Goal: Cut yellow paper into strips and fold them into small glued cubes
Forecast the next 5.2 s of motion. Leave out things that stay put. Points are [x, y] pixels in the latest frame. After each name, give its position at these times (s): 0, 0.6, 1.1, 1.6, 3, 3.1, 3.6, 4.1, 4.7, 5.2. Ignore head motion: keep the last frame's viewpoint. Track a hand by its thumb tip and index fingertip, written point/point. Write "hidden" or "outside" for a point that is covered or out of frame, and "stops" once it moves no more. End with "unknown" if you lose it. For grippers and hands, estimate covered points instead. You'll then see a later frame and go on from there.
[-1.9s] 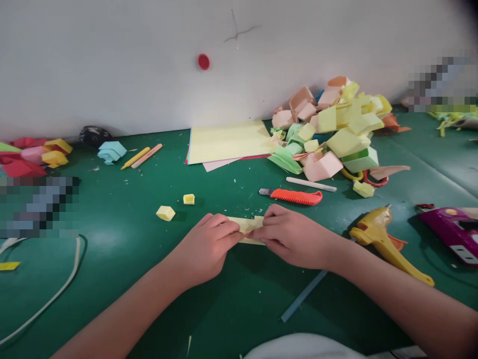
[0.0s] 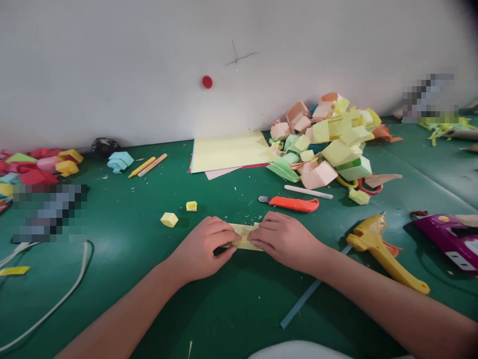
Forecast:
notched yellow paper piece: [250, 239] [250, 239] [250, 239] [250, 239] [250, 239] [250, 239] [250, 239] [250, 239] [250, 239] [260, 243]
small folded yellow paper strip: [245, 238] [243, 234] [244, 233] [246, 233] [261, 235] [260, 233] [261, 237] [256, 241] [264, 241] [275, 238]
left hand: [234, 246]/[241, 243] [234, 235]/[235, 239] stops
right hand: [253, 239]/[250, 242] [256, 233]/[252, 236] [255, 235]/[251, 235] [258, 235]/[255, 237] [268, 230]/[266, 232] [268, 225]/[265, 229] [276, 234]/[277, 243] [276, 237]/[260, 241] [285, 240]/[271, 246] [291, 233]/[282, 241]

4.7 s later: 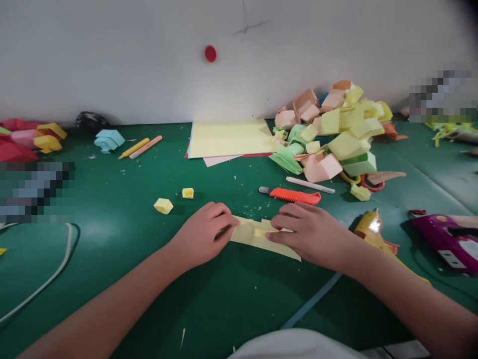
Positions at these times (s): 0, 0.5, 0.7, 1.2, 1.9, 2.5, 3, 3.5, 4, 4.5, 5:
notched yellow paper piece: [256, 235] [260, 234] [263, 230] [258, 234] [260, 238] [261, 235] [248, 242] [250, 246] [252, 255] stops
small folded yellow paper strip: [262, 232] [275, 230] [271, 220] [259, 227] [265, 223] [267, 224] [262, 230] [265, 243] [261, 250] [259, 251] [259, 246]
left hand: [231, 226]/[240, 226] [231, 227]/[239, 228] [229, 227]/[239, 225] [239, 234]/[244, 223] [235, 237]/[240, 221] [234, 231]/[246, 217] [244, 234]/[247, 236] [237, 230]/[250, 224] [256, 255]/[261, 249] [254, 255]/[257, 251] [253, 254]/[252, 242]
right hand: [284, 232]/[269, 237] [292, 226]/[281, 233] [284, 218]/[275, 219] [269, 229]/[264, 229] [276, 222]/[271, 224] [278, 223]/[273, 224] [274, 228]/[270, 230] [282, 241]/[270, 242] [276, 247]/[262, 249] [275, 249]/[261, 251] [278, 246]/[264, 248]

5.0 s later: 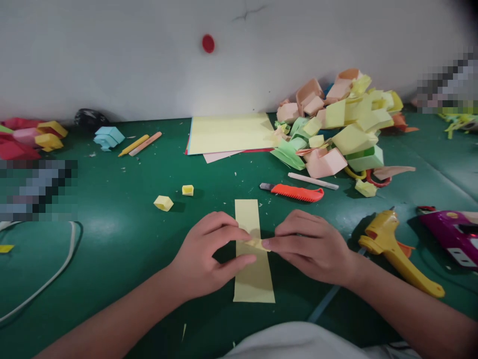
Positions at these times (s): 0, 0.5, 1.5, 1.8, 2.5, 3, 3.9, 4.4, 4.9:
notched yellow paper piece: [251, 253] [251, 253] [240, 253] [237, 254] stops
small folded yellow paper strip: [258, 244] [271, 213] [311, 185] [303, 189] [298, 192] [299, 191] [276, 215] [274, 220] [273, 221]
left hand: [252, 252]/[251, 240] [230, 226]/[228, 232] [228, 225]/[233, 227] [218, 235]/[230, 232] [216, 240]/[224, 236] [220, 238]/[224, 242] [220, 226]/[220, 235] [214, 241]/[223, 237] [218, 238]/[221, 240]
right hand: [278, 244]/[264, 246] [286, 217]/[277, 216] [321, 189]/[325, 189] [314, 192]/[316, 190] [310, 194]/[311, 193] [311, 193]/[311, 193] [288, 214]/[282, 213] [283, 218]/[280, 216] [282, 219]/[277, 217]

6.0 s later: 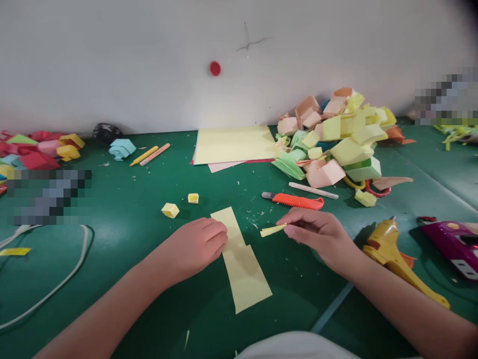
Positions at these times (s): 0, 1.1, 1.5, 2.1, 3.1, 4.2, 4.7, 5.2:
notched yellow paper piece: [239, 258] [240, 250] [244, 252] stops
small folded yellow paper strip: [274, 229] [268, 272] [271, 272] stops
left hand: [225, 242]/[224, 247] [218, 225]/[220, 231] [220, 230]/[219, 240] [231, 238]/[223, 239] [229, 228]/[228, 232] [229, 233]/[231, 236] [230, 237]/[231, 242] [224, 235]/[226, 241]
right hand: [283, 227]/[278, 226] [275, 263]/[263, 269] [279, 263]/[268, 272] stops

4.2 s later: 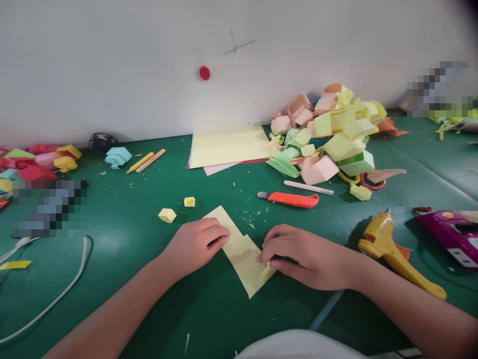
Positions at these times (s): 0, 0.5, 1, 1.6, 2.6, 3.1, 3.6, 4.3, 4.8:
left hand: [226, 235]/[228, 238] [227, 239]/[229, 244] [221, 238]/[224, 243] [200, 213]/[200, 217] [235, 254]/[236, 253] [229, 238]/[228, 243] [215, 229]/[213, 238] [218, 227]/[224, 227] [220, 231]/[216, 238]

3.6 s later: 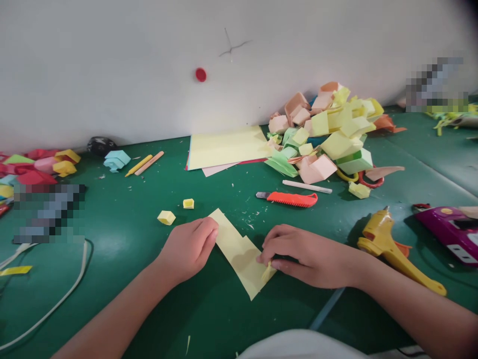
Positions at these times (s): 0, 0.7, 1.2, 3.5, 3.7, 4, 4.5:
small folded yellow paper strip: [267, 269] [268, 270] [262, 275] [255, 277] stops
left hand: [214, 231]/[213, 239] [216, 228]/[223, 228] [219, 232]/[215, 239] [250, 259]/[248, 262] [247, 256]/[246, 261] [245, 252]/[247, 259] [242, 250]/[246, 257]

